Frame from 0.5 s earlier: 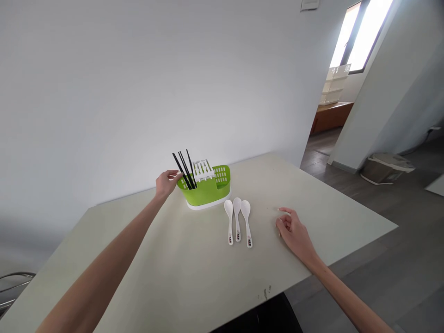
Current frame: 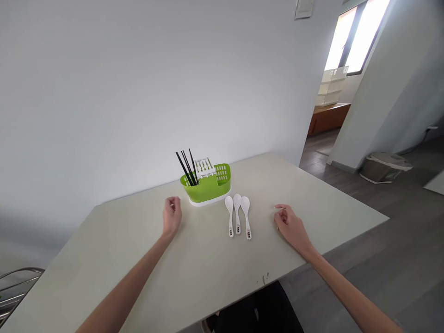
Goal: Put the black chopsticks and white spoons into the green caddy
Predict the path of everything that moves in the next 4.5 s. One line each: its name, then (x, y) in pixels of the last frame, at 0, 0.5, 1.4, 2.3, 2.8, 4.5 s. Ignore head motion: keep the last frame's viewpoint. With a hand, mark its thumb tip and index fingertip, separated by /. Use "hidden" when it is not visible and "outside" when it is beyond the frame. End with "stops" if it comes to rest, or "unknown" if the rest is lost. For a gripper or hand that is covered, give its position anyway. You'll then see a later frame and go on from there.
white spoon: (230, 215) (231, 214) (210, 226) (176, 174) (183, 178) (185, 177)
left hand: (178, 197)/(179, 200) (233, 206)/(229, 196) (219, 211)/(216, 206) (177, 168)/(169, 167) (186, 173)/(178, 171) (259, 209)/(253, 207)

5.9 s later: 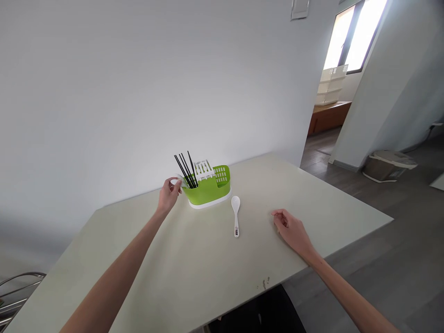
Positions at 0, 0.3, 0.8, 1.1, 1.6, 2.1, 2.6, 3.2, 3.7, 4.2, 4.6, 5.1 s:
white spoon: (236, 214) (236, 214) (236, 214) (230, 211) (219, 205) (176, 178) (185, 185) stops
left hand: (181, 181)/(179, 180) (185, 183)/(181, 181) (214, 196)/(211, 195) unknown
right hand: (275, 217)/(272, 218) (276, 217)/(273, 218) (276, 218)/(273, 218) (277, 218)/(273, 216) (276, 218)/(273, 217) (276, 218)/(273, 218) (276, 218)/(272, 218) (275, 218)/(272, 218) (275, 219)/(273, 219) (276, 220)/(273, 219) (249, 215)/(244, 203) (229, 208)/(220, 189)

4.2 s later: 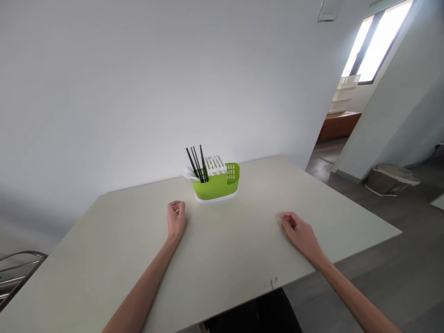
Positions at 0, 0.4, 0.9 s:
right hand: (284, 221)/(281, 220) (258, 213)/(253, 201) (236, 205)/(228, 184)

